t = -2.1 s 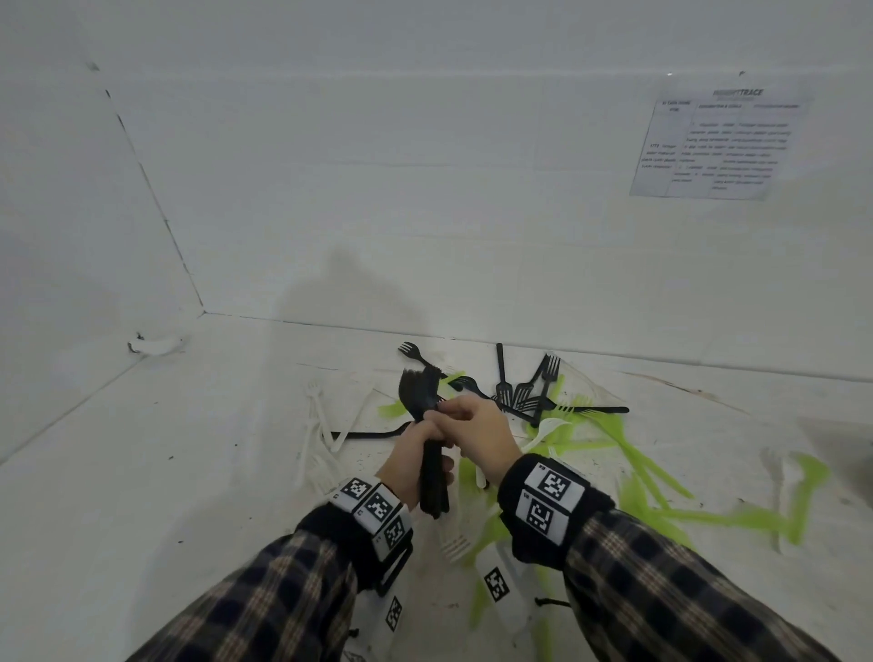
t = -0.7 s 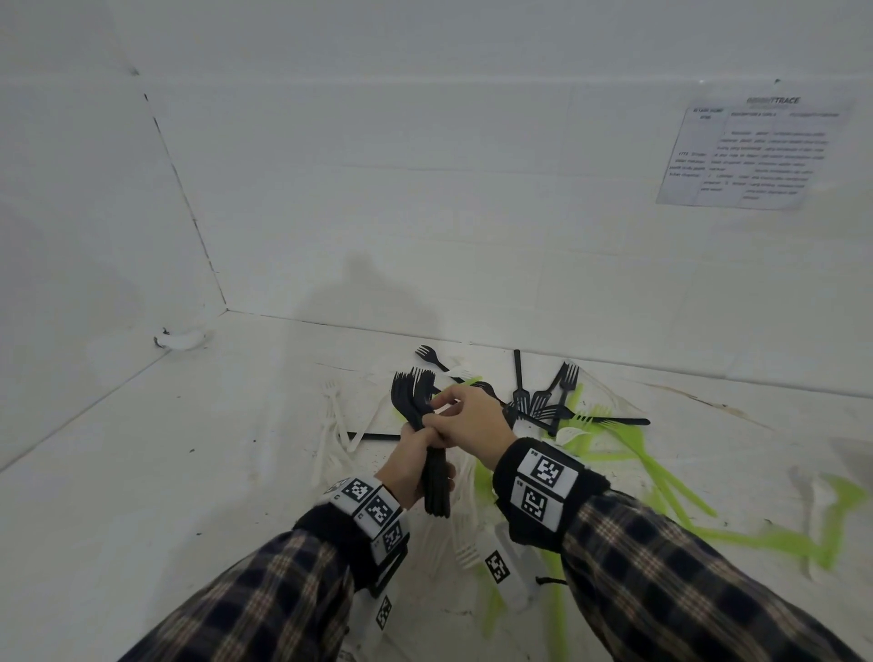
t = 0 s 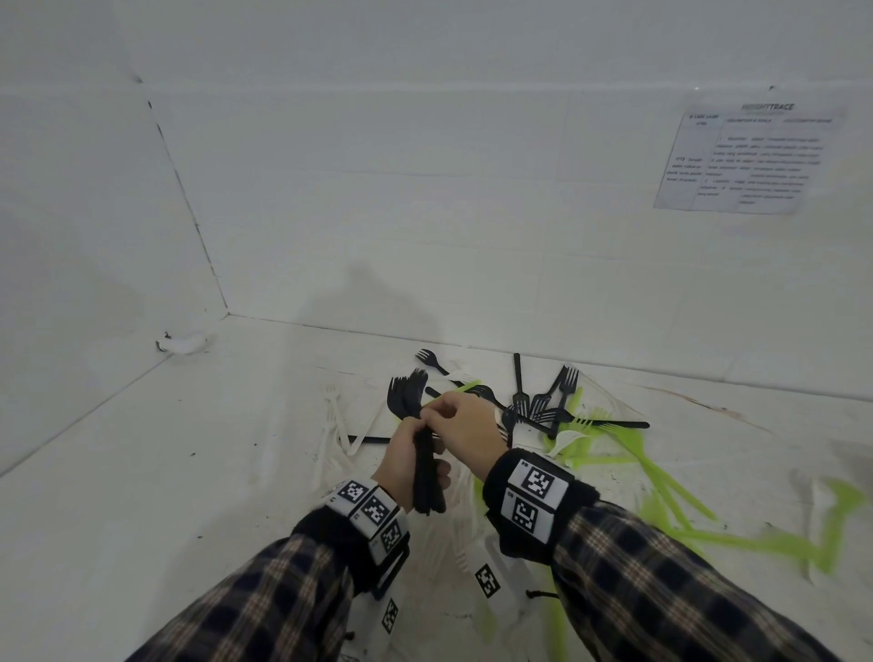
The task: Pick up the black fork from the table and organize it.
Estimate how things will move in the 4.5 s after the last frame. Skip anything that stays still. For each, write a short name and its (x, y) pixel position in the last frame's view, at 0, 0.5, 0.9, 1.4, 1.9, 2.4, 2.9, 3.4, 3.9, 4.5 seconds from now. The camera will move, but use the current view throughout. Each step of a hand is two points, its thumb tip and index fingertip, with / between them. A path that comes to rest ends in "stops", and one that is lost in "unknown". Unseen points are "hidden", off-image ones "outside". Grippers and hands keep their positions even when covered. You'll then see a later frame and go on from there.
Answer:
stack of black plastic forks: (421, 440) (421, 443) (424, 446) (421, 449) (403, 444) (398, 440) (413, 408) (458, 376) (468, 377) (464, 380)
black plastic fork: (374, 440) (374, 440) (374, 440) (374, 440) (374, 440) (425, 443) (495, 374) (577, 413) hidden hidden
left hand: (425, 421)/(445, 436) (425, 435)/(442, 442) (432, 442)/(449, 436) (413, 426)/(444, 434) (408, 424)/(414, 440) (405, 419)/(405, 434) (435, 413)/(427, 418) (465, 395)/(462, 398) (455, 400)/(464, 399) (452, 400)/(453, 397)
right hand: (424, 409)/(421, 414) (416, 422)/(429, 411) (414, 414)/(421, 412) (413, 421)/(422, 419) (431, 403)/(416, 408) (440, 432)/(434, 434) (507, 388)/(507, 371) (546, 378)/(549, 390) (505, 413)/(514, 427) (524, 396)/(528, 402)

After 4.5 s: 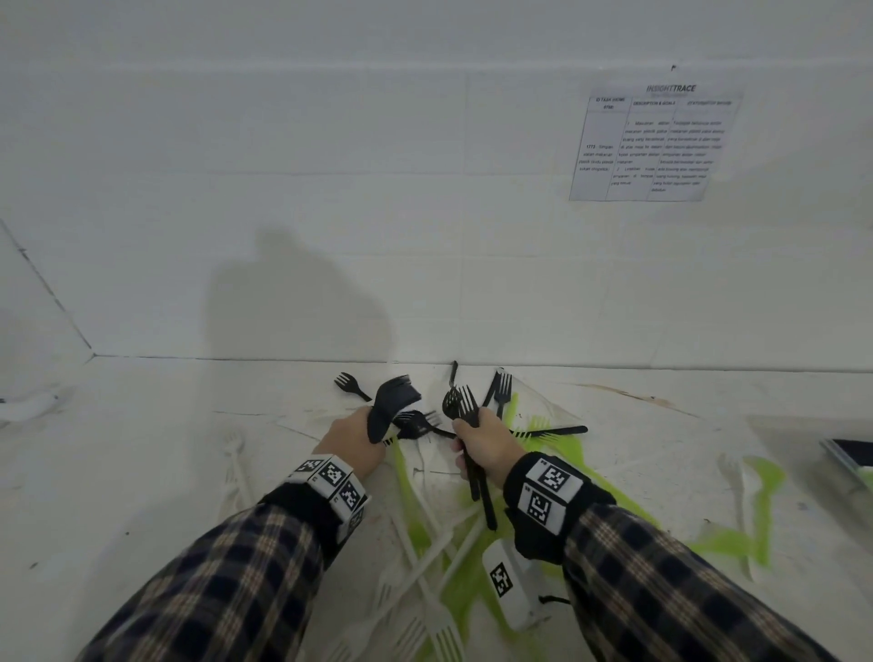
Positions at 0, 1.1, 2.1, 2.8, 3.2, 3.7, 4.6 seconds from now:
stack of black plastic forks: (387, 410) (374, 459) (419, 502) (436, 523) (465, 529) (503, 530) (489, 528)
left hand: (376, 435)/(376, 432) (401, 460)/(400, 455) (419, 478)/(442, 483) (437, 498)/(441, 488) (470, 494)/(473, 493) (509, 509)/(511, 500) (506, 510)/(500, 502)
right hand: (455, 421)/(460, 427) (415, 448)/(413, 465) (432, 493)/(441, 505) (448, 504)/(437, 530) (481, 523)/(468, 537) (523, 530)/(488, 508) (524, 517)/(490, 496)

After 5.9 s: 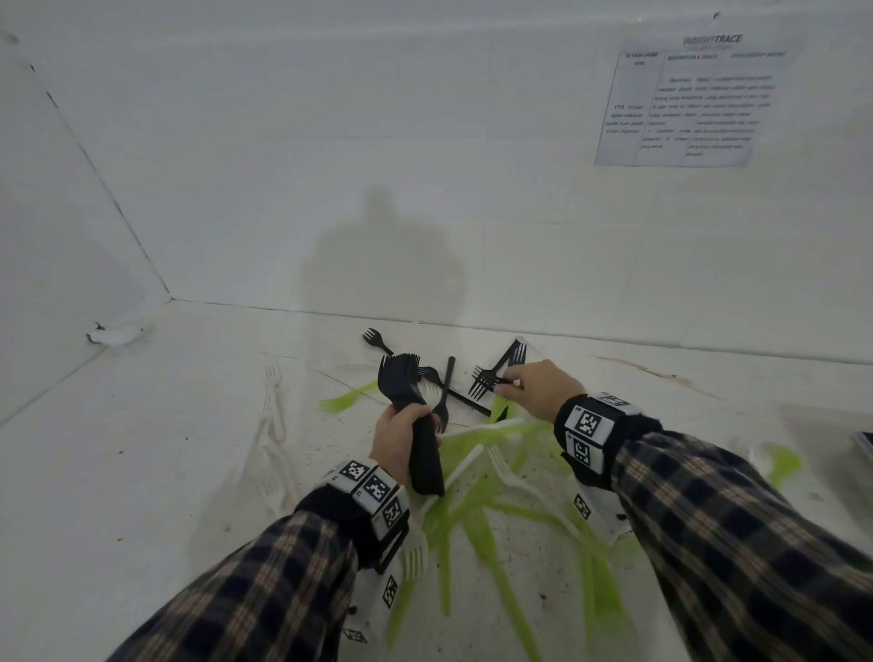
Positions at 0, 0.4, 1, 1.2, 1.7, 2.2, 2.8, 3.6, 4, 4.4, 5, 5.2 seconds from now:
stack of black plastic forks: (417, 423) (425, 415) (426, 405) (426, 404) (412, 403) (408, 411) (383, 416) (378, 422) (377, 422) (389, 424) (425, 425) (429, 435)
black plastic fork: (507, 381) (523, 348) (514, 350) (505, 344) (484, 376) (470, 329) hidden hidden hidden hidden hidden hidden
left hand: (426, 410)/(423, 414) (435, 402)/(433, 403) (435, 391)/(434, 394) (436, 391)/(436, 393) (423, 389)/(421, 395) (417, 393)/(417, 402) (392, 398)/(391, 407) (385, 403)/(385, 413) (384, 403)/(384, 413) (394, 408)/(394, 414) (426, 415)/(430, 406) (437, 422)/(443, 420)
right hand: (498, 382)/(504, 383) (526, 361)/(526, 362) (513, 369)/(522, 359) (507, 363)/(515, 352) (499, 382)/(488, 380) (451, 337)/(465, 354) (455, 412)/(434, 395) (443, 410)/(418, 411) (452, 417)/(443, 413) (450, 387)/(458, 376) (425, 398)/(439, 401) (429, 404)/(440, 408)

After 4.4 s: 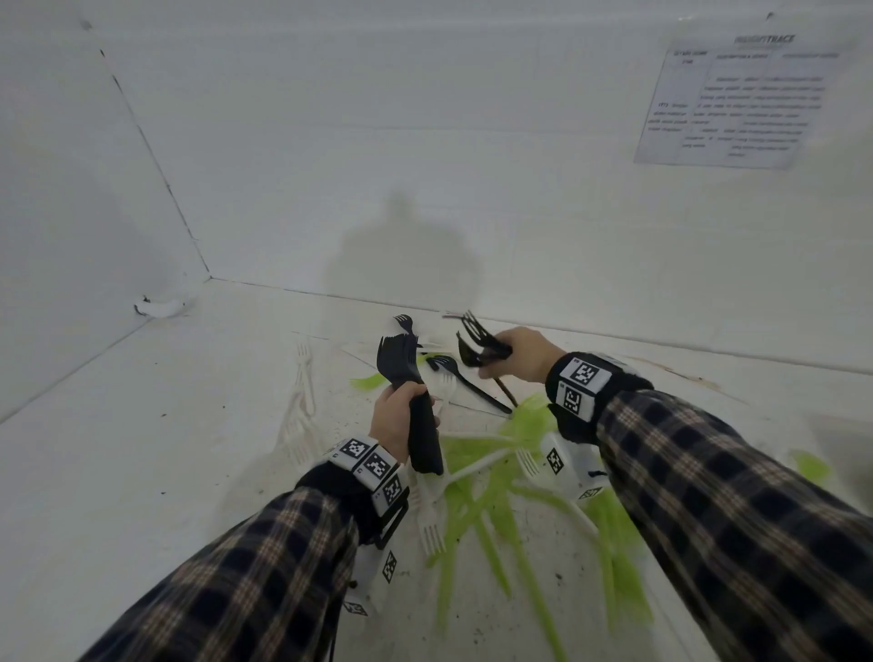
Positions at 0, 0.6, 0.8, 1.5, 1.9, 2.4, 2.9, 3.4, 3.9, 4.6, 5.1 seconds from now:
stack of black plastic forks: (416, 404) (451, 407) (455, 416) (470, 426) (485, 429) (515, 454) (521, 458) (498, 451) (479, 445) (415, 422) (407, 398)
black plastic fork: (473, 388) (473, 388) (473, 388) (473, 388) (473, 388) (473, 388) (473, 388) hidden hidden (460, 380) (455, 372)
left hand: (422, 390)/(422, 395) (452, 397)/(457, 390) (464, 404)/(469, 403) (480, 412)/(482, 412) (496, 413)/(497, 415) (518, 434)/(537, 445) (526, 439)/(540, 447) (509, 438)/(508, 439) (482, 429)/(502, 429) (432, 400)/(427, 409) (422, 377)/(418, 388)
right hand: (477, 373)/(485, 364) (454, 381)/(468, 385) (457, 386)/(468, 391) (480, 403)/(467, 401) (498, 403)/(493, 397) (530, 410)/(523, 409) (534, 432)/(547, 434) (544, 431)/(517, 426) (494, 430)/(487, 410) (476, 396)/(465, 374) (456, 381)/(468, 380)

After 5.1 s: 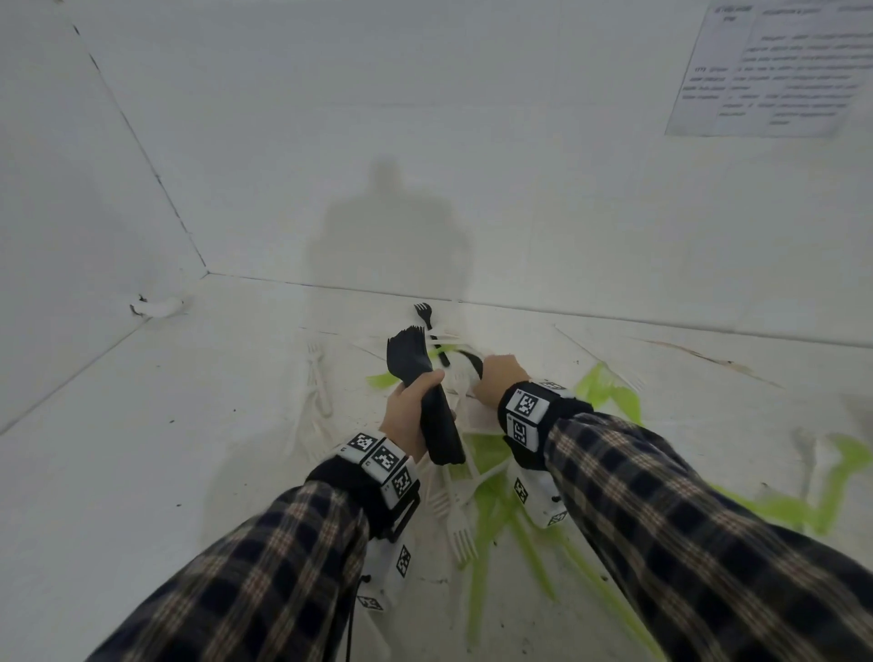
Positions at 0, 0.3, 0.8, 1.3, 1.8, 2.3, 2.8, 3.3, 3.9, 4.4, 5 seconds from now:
stack of black plastic forks: (430, 396) (427, 396) (420, 390) (417, 392) (424, 394) (453, 391) (506, 419) (561, 456) (605, 481) (631, 479) (681, 478)
black plastic fork: (430, 325) (430, 325) (445, 350) (449, 349) (464, 304) (472, 321) (518, 380) hidden hidden hidden hidden
black plastic fork: (477, 366) (452, 343) (451, 353) (450, 361) (465, 319) (492, 328) (555, 406) (627, 461) (640, 473) hidden hidden
left hand: (445, 373)/(441, 384) (444, 373)/(438, 386) (435, 369)/(431, 381) (431, 372)/(427, 382) (439, 373)/(433, 384) (468, 367)/(463, 380) (518, 389)/(515, 394) (586, 439)/(572, 435) (617, 460)/(620, 451) (649, 471)/(649, 458) (708, 488)/(692, 444)
right hand: (478, 375)/(488, 373) (454, 353)/(452, 352) (461, 368)/(464, 362) (467, 365)/(467, 359) (474, 327)/(471, 328) (497, 342)/(484, 324) (558, 415)/(540, 391) (625, 462)/(602, 454) (644, 458)/(624, 421) (668, 498)/(632, 472) (662, 452)/(678, 443)

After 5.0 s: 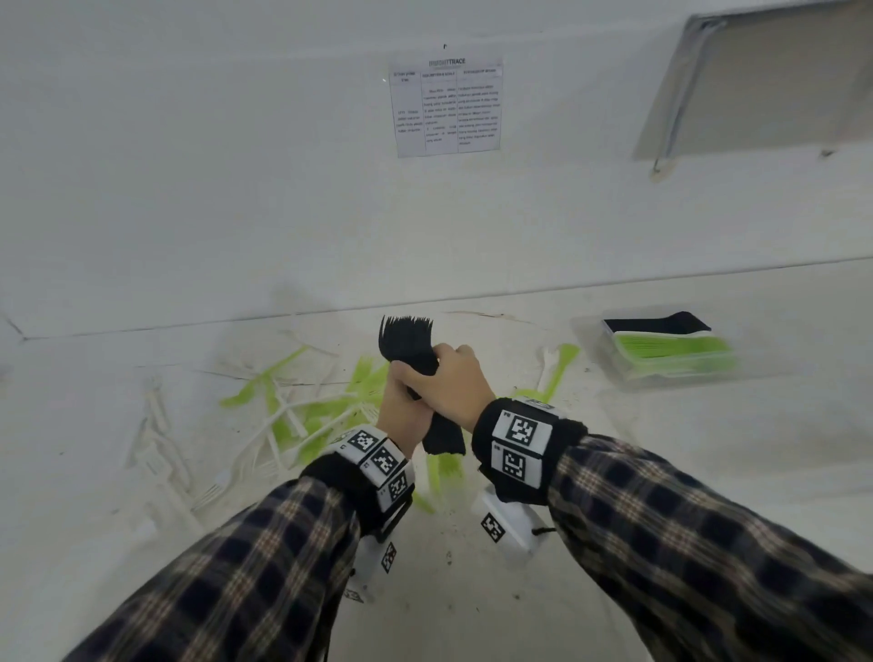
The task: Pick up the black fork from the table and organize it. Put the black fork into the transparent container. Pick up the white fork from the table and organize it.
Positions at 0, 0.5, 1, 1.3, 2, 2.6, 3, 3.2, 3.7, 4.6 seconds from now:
stack of black plastic forks: (423, 384) (492, 349) (542, 338) (636, 320) (737, 426) (699, 442) (705, 439) stops
left hand: (441, 385)/(433, 361) (510, 369)/(504, 358) (578, 373)/(568, 352) (686, 436)/(595, 372) (727, 484)/(629, 387) (723, 479)/(637, 389) (719, 477)/(637, 390) (722, 477)/(638, 389) (719, 478)/(640, 391) (737, 481)/(631, 388)
right hand: (393, 364)/(421, 362) (473, 328)/(496, 348) (528, 340)/(529, 318) (624, 336)/(614, 303) (761, 442)/(716, 416) (699, 444)/(685, 433) (696, 456)/(675, 426) (700, 452)/(678, 425) (705, 449)/(672, 412) (701, 394)/(679, 399)

